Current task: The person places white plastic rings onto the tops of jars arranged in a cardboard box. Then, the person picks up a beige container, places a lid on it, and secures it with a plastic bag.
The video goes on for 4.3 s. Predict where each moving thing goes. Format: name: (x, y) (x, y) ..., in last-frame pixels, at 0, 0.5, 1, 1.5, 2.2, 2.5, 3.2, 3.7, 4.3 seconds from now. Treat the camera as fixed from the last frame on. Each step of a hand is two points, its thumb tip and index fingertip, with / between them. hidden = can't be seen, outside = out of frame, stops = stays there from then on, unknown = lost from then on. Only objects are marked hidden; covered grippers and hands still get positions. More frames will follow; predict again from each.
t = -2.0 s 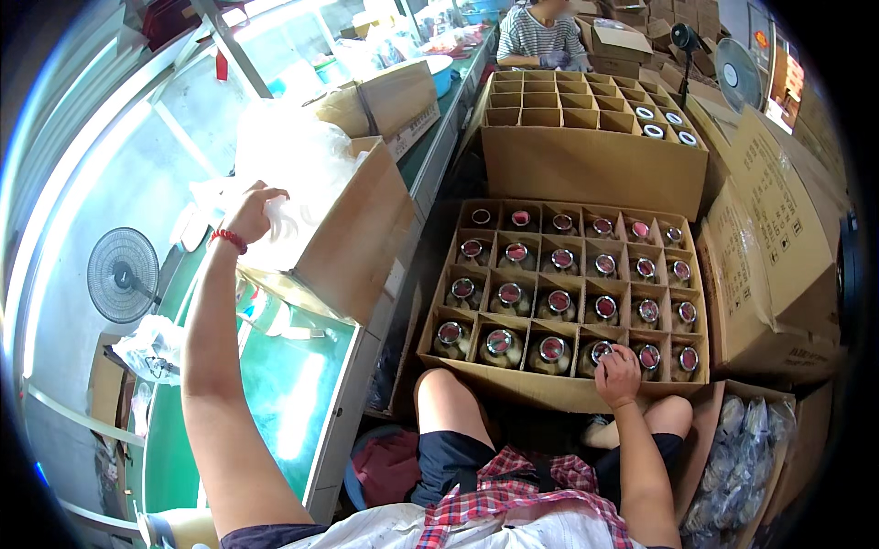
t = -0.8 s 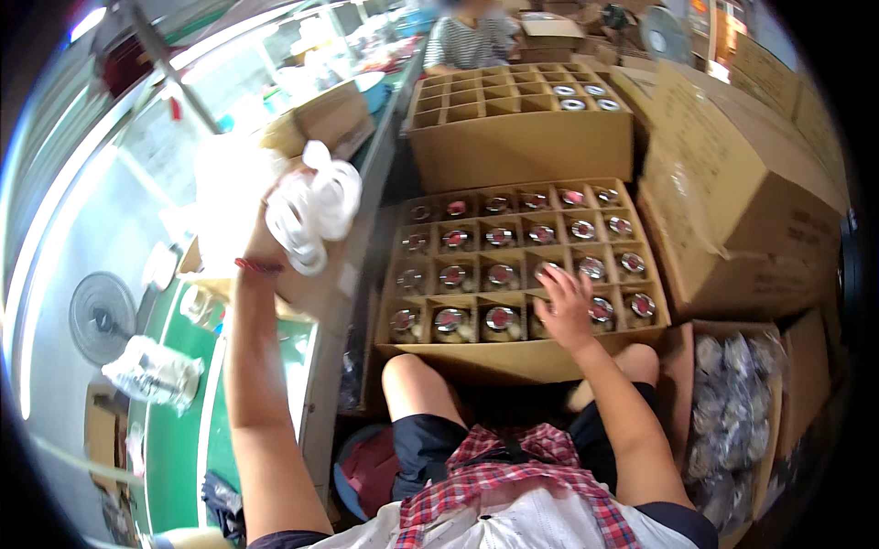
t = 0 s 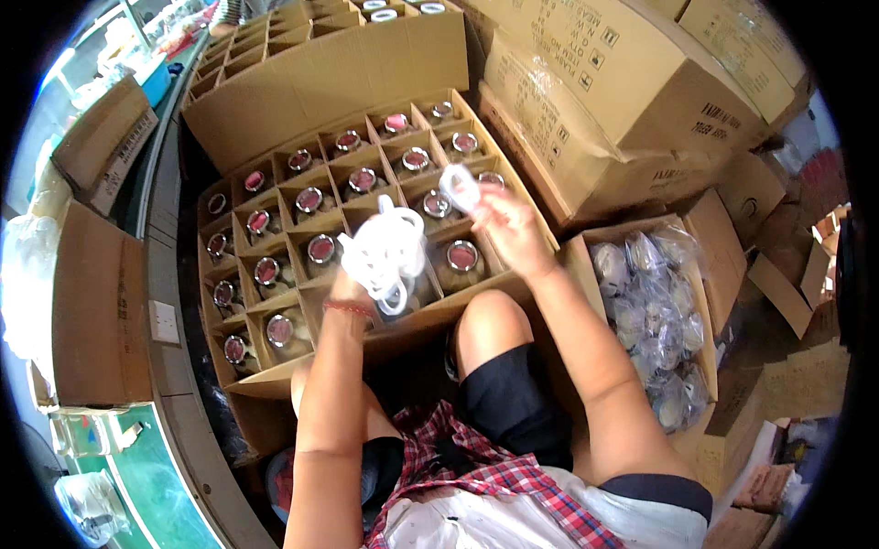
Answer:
bunch of white plastic rings: (383, 253) (360, 239) (364, 238) (369, 241) (387, 244) (383, 242) (370, 239) (370, 234) (390, 215)
white plastic ring: (460, 188) (520, 233) stops
white plastic ring: hidden hidden hidden hidden hidden (458, 159) (495, 181) hidden hidden
left hand: (374, 225)/(390, 220) (351, 223)/(361, 212) (350, 219)/(364, 205) (356, 214)/(373, 204) (370, 218)/(384, 206) (369, 218)/(380, 206) (353, 215)/(367, 202) (354, 205)/(377, 199) (366, 193)/(376, 183)
right hand: (476, 209)/(465, 194) (525, 249)/(524, 241) (518, 243)/(514, 228) (516, 238)/(515, 236) (417, 236)/(405, 215) (473, 177)/(470, 165) (507, 177)/(504, 171) (434, 192)/(416, 167) (417, 187)/(419, 184)

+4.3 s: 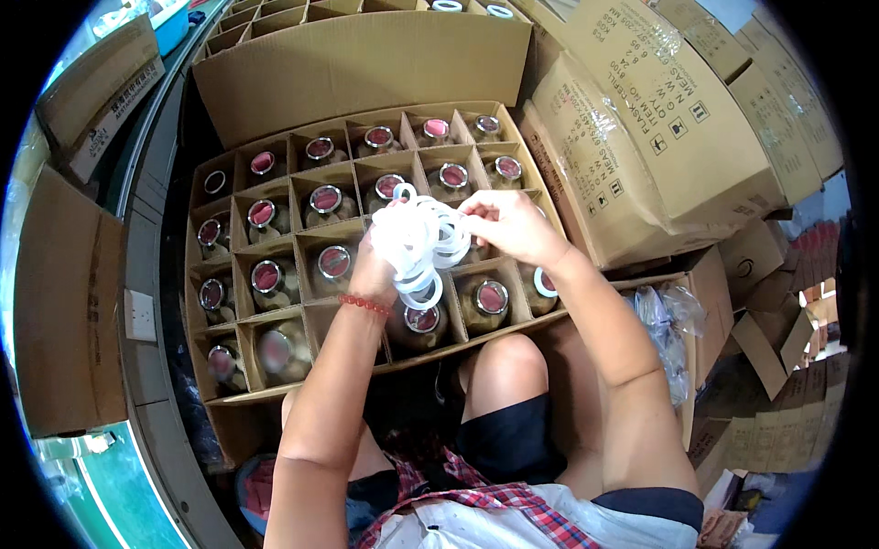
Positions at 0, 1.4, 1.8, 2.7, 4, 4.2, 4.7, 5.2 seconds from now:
bunch of white plastic rings: (419, 242) (376, 228) (380, 227) (368, 230) (372, 229) stops
white plastic ring: (450, 233) (504, 168) stops
white plastic ring: hidden hidden (406, 195) (487, 125) stops
left hand: (397, 213)/(407, 200) (351, 198)/(374, 183) (359, 198)/(375, 183) (349, 199)/(361, 185) (358, 198)/(375, 189) (363, 199)/(379, 187) (360, 201)/(374, 188) (364, 205)/(380, 184)
right hand: (462, 221)/(463, 217) (494, 170)/(491, 165) (414, 205)/(410, 205) (506, 134)/(503, 132) (444, 139)/(441, 135) (450, 143)/(439, 133) (507, 141)/(500, 129) (494, 146)/(488, 132)

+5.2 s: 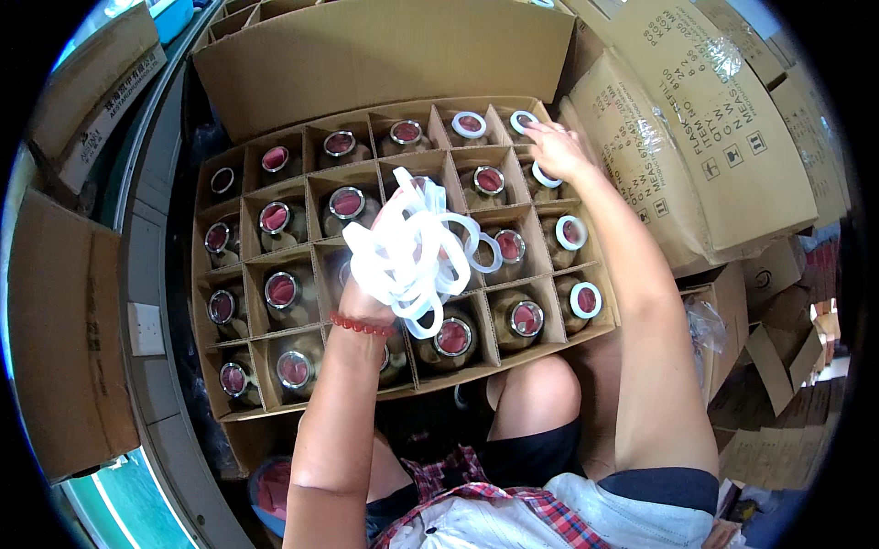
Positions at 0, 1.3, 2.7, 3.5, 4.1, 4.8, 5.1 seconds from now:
bunch of white plastic rings: (409, 253) (369, 241) (369, 244) (364, 258) (379, 373) (372, 365) (336, 363)
white plastic ring: (483, 253) (483, 253) (511, 246) stops
white plastic ring: hidden hidden hidden hidden hidden (500, 292) (524, 316)
left hand: (396, 221)/(414, 193) (353, 205)/(370, 187) (351, 206)/(371, 193) (348, 226)/(371, 205) (404, 370)/(409, 314) (354, 338)/(380, 303) (310, 344)/(341, 301)
right hand: (533, 146)/(526, 130) (496, 191)/(488, 183) (519, 266)/(516, 253) (534, 263)/(520, 252) (450, 326)/(433, 275) (517, 273)/(514, 270) (539, 323)/(541, 315)

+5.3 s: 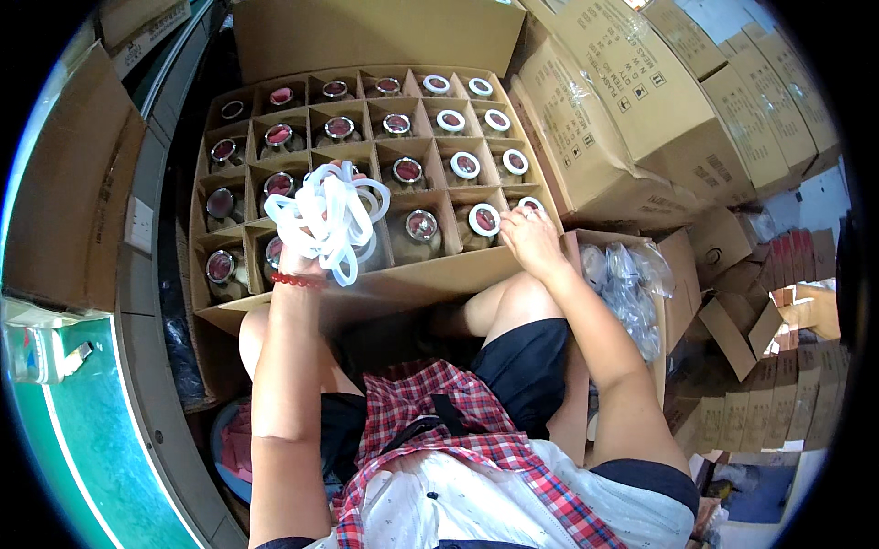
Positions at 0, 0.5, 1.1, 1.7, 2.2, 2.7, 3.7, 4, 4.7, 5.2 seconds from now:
bunch of white plastic rings: (327, 218) (321, 223) (323, 230) (333, 240) (305, 233) (297, 229) (300, 227) (317, 216) (291, 214) (281, 214)
white plastic ring: hidden hidden hidden (386, 197) (425, 224) stops
white plastic ring: hidden hidden hidden hidden hidden hidden (330, 199) (347, 193) (408, 169) (411, 170)
left hand: (308, 195)/(341, 169) (307, 202)/(328, 172) (314, 209)/(340, 174) (332, 218)/(353, 198) (294, 206)/(313, 191) (282, 203)/(304, 185) (280, 201)/(309, 181) (297, 194)/(315, 185) (282, 192)/(296, 180) (267, 195)/(284, 182)
right hand: (504, 232)/(504, 225) (494, 225)/(494, 211) (470, 220)/(466, 195) (399, 190)/(394, 179) (432, 216)/(432, 207) (445, 228)/(440, 217) (367, 222)/(357, 207) (378, 195)/(376, 186) (426, 182)/(424, 178) (433, 182)/(428, 177)

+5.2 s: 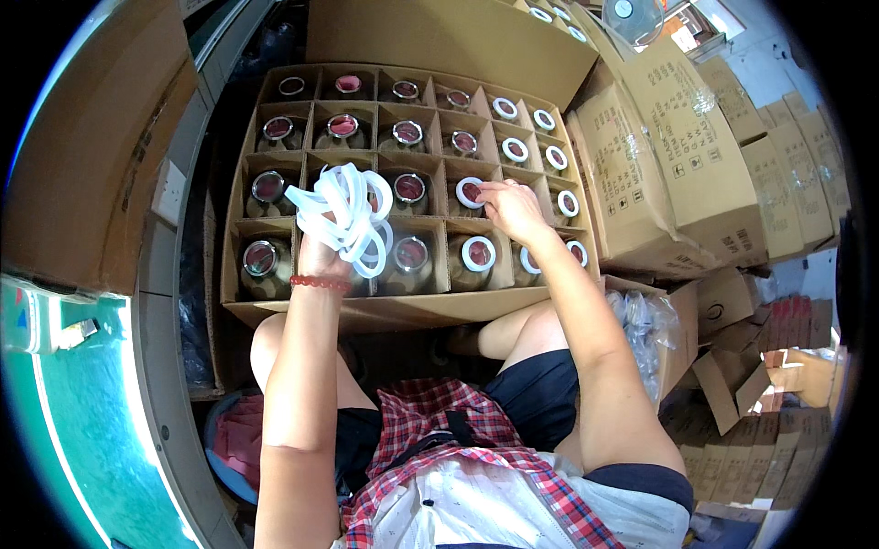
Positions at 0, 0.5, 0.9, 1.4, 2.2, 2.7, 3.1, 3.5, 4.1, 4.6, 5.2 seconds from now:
bunch of white plastic rings: (342, 215) (343, 214) (342, 214) (343, 214) (342, 213) (350, 214) (346, 213) (350, 225) (344, 233) (327, 231) (340, 236)
white plastic ring: hidden hidden hidden hidden hidden (383, 194) (426, 144) (398, 165) (372, 179) (385, 191) (375, 195)
left hand: (331, 192)/(350, 181) (332, 189)/(348, 178) (331, 188)/(347, 176) (331, 186)/(349, 174) (328, 185)/(347, 174) (341, 186)/(361, 179) (340, 182)/(356, 178) (380, 203)/(380, 181) (358, 206)/(373, 197) (336, 199)/(349, 188) (341, 203)/(351, 201)
right hand: (488, 208)/(484, 202) (486, 191)/(480, 179) (480, 189)/(478, 181) (477, 208)/(473, 201) (480, 204)/(471, 186) (400, 209)/(401, 183) (452, 147)/(435, 146) (417, 176)/(404, 175) (399, 196)/(385, 195) (412, 207)/(405, 200) (405, 224)/(400, 208)

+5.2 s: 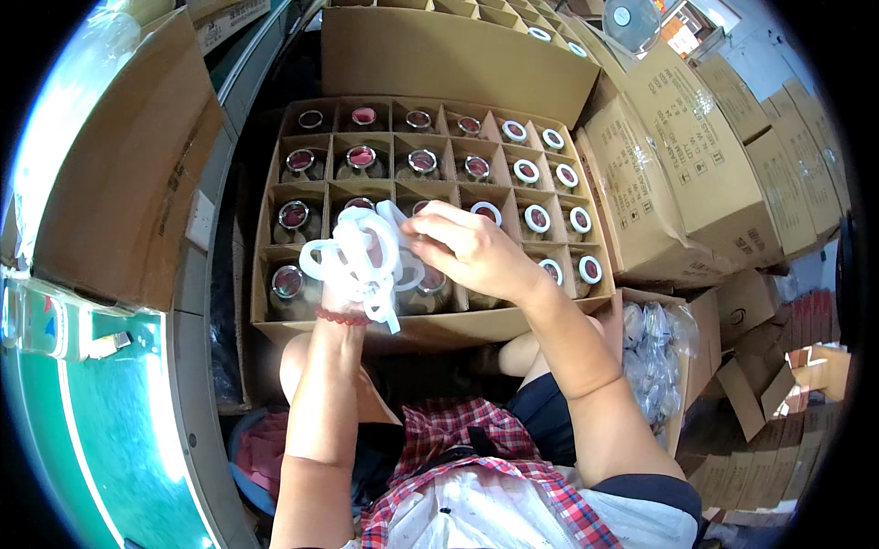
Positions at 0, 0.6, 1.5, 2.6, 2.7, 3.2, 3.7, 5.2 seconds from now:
bunch of white plastic rings: (363, 261) (355, 268) (348, 205) (362, 203) (366, 202) (364, 203) (362, 202) (371, 199)
white plastic ring: (394, 222) (427, 196) (478, 171) (479, 172) (479, 172) (479, 172) (479, 172) hidden
white plastic ring: hidden hidden hidden (471, 129) (473, 128) (470, 127) (473, 129) (445, 102)
left hand: (362, 231)/(372, 228) (357, 234)/(371, 225) (353, 182)/(358, 181) (375, 182)/(376, 178) (379, 182)/(380, 178) (374, 178)/(375, 176) (370, 180)/(374, 178) (373, 175)/(382, 171)
right hand: (422, 248)/(416, 233) (462, 194)/(446, 194) (492, 183)/(484, 172) (484, 141)/(476, 133) (486, 141)/(473, 130) (482, 133)/(474, 128) (484, 130)/(472, 123) (387, 159)/(382, 138)

